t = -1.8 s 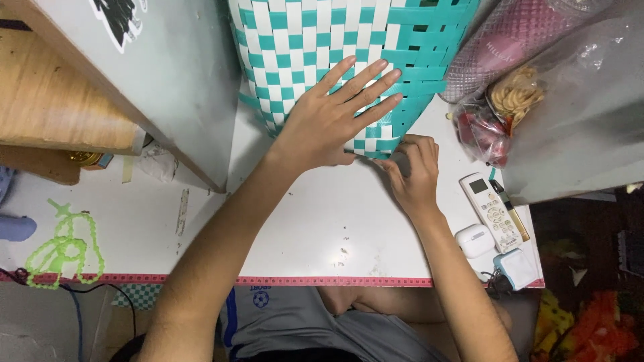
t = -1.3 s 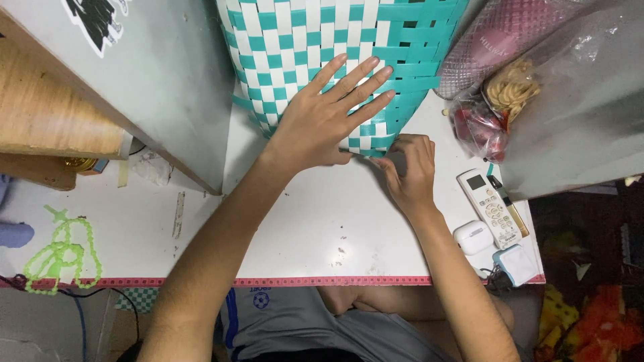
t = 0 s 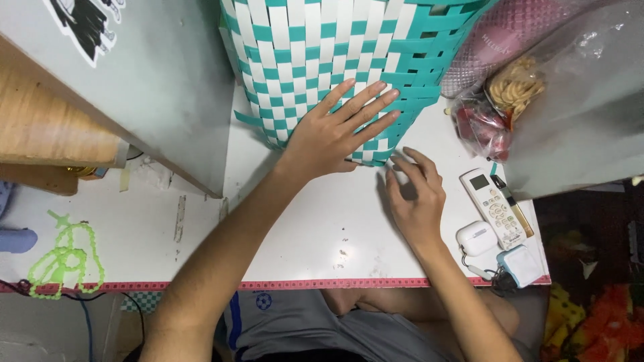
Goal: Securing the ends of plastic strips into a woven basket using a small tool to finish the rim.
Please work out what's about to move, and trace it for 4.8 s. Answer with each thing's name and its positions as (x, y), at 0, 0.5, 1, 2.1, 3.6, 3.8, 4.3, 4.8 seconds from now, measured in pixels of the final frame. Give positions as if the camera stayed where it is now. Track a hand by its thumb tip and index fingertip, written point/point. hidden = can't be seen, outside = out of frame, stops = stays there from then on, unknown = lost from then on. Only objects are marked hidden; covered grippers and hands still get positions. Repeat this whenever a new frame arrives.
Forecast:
teal and white woven plastic basket: (342, 65) (342, 66) (341, 70) (344, 75) (348, 75) (342, 77) (319, 69) (324, 65)
left hand: (357, 159)/(401, 115) (359, 154)/(403, 114) (360, 155)/(404, 117) (356, 187)/(390, 159) (358, 193)/(389, 166) (360, 194)/(390, 164) (361, 188)/(381, 153) (364, 182)/(385, 151)
right hand: (390, 172)/(393, 159) (384, 180)/(387, 157) (378, 161)/(382, 164) (380, 166)/(378, 169) (374, 184)/(367, 185) (369, 198)/(363, 179) (361, 209)/(365, 165) (378, 197)/(383, 157)

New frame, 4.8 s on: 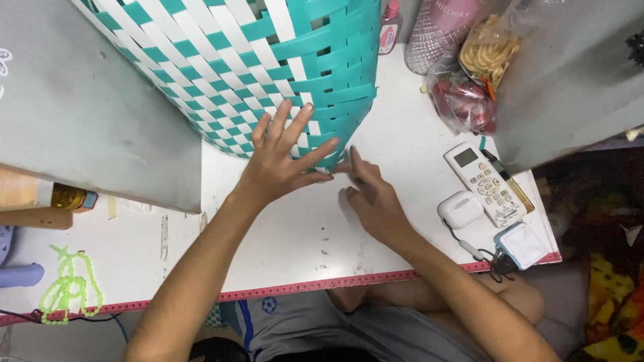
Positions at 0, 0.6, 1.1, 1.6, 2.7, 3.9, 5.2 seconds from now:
teal and white woven plastic basket: (264, 68) (264, 71) (261, 74) (263, 73) (282, 80) (231, 75) (249, 76)
left hand: (334, 179)/(341, 145) (332, 175)/(343, 146) (322, 170)/(341, 145) (323, 168)/(341, 145) (341, 178)/(353, 155) (317, 148)/(289, 144) (312, 155)/(305, 125)
right hand: (350, 193)/(346, 151) (349, 193)/(346, 150) (347, 204)/(334, 161) (350, 208)/(331, 165) (382, 171)/(372, 145) (256, 59)/(281, 95) (348, 131)/(320, 75)

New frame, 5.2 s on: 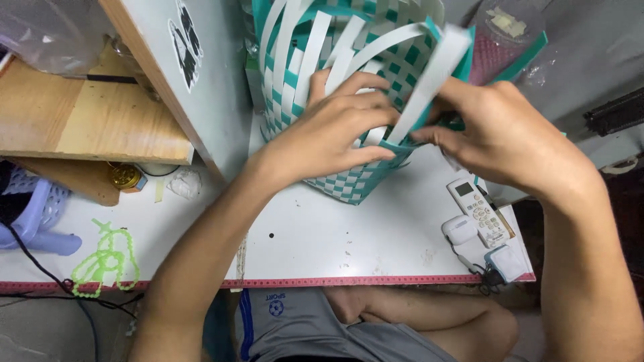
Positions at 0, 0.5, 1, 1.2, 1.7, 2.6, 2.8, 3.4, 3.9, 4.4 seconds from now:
teal and white woven plastic basket: (357, 96) (355, 92) (353, 93) (351, 93) (360, 90) (358, 94) (362, 100) (370, 95) (367, 78) (369, 73)
left hand: (389, 155)/(389, 134) (365, 134)/(379, 124) (375, 144)/(393, 137) (379, 143)/(400, 129) (349, 128)/(401, 116) (388, 122)/(402, 106) (351, 138)/(348, 129) (330, 164)/(290, 136) (336, 146)/(304, 138) (346, 154)/(289, 119)
right hand: (421, 140)/(409, 102) (422, 108)/(427, 112) (436, 104)/(447, 99) (445, 114)/(432, 76) (421, 124)/(429, 116) (426, 165)/(434, 145) (378, 182)/(412, 145) (359, 188)/(409, 131) (362, 162)/(416, 124) (366, 161)/(423, 130)

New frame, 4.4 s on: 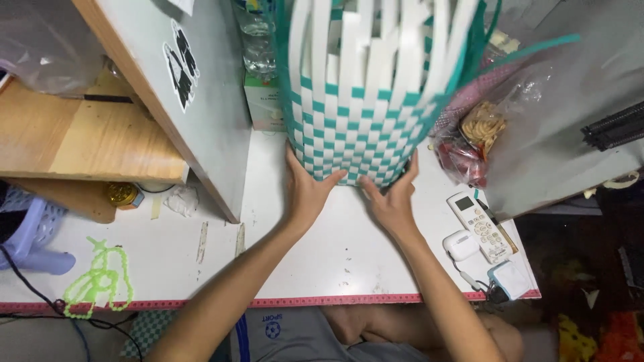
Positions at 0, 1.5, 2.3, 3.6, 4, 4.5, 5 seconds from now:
teal and white woven plastic basket: (364, 90) (368, 124) (409, 101) (422, 117) (423, 113) (429, 113) (434, 114)
left hand: (343, 170)/(286, 135) (321, 158)/(323, 135) (371, 154)/(397, 159) (378, 187)/(370, 185) (373, 174)/(365, 176) (369, 175)/(358, 158) (367, 181)/(356, 172)
right hand: (364, 176)/(419, 145) (460, 122)/(455, 142) (367, 202)/(365, 194) (415, 182)/(423, 180) (401, 183)/(442, 170) (402, 193)/(408, 178) (391, 198)/(428, 182)

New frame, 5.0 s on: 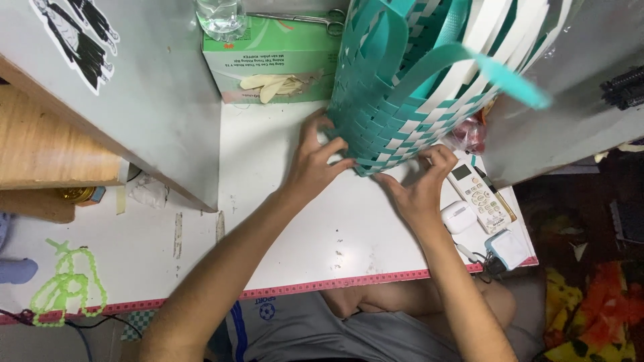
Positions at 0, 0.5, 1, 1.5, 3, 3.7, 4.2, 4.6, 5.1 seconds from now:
teal and white woven plastic basket: (428, 75) (428, 78) (428, 79) (422, 82) (418, 81) (417, 82) (415, 80) (416, 80) (421, 80)
left hand: (354, 158)/(341, 149) (363, 165)/(335, 136) stops
right hand: (381, 174)/(421, 155) (372, 171)/(456, 129) (385, 168)/(454, 124) (394, 167)/(453, 119) (393, 152)/(452, 118) (400, 155)/(450, 120) (407, 158)/(449, 126) (409, 150)/(451, 121) (409, 155)/(455, 122)

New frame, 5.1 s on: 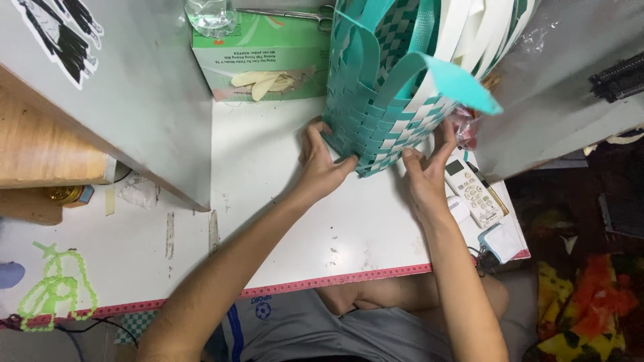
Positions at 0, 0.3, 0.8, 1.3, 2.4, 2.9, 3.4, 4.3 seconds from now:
teal and white woven plastic basket: (413, 76) (420, 76) (425, 74) (429, 77) (422, 85) (434, 84) (437, 84) (429, 82)
left hand: (353, 160)/(331, 133) (356, 160)/(330, 134) (359, 158)/(332, 132) (359, 157)/(334, 132) (370, 157)/(371, 152) (369, 158)/(369, 157) (372, 160)/(370, 158) (369, 166)/(373, 162)
right hand: (402, 152)/(447, 118) (403, 161)/(443, 133) (367, 180)/(368, 164) (388, 183)/(373, 155) (421, 167)/(426, 157) (381, 173)/(385, 170) (387, 171)/(395, 176) (385, 176)/(388, 167)

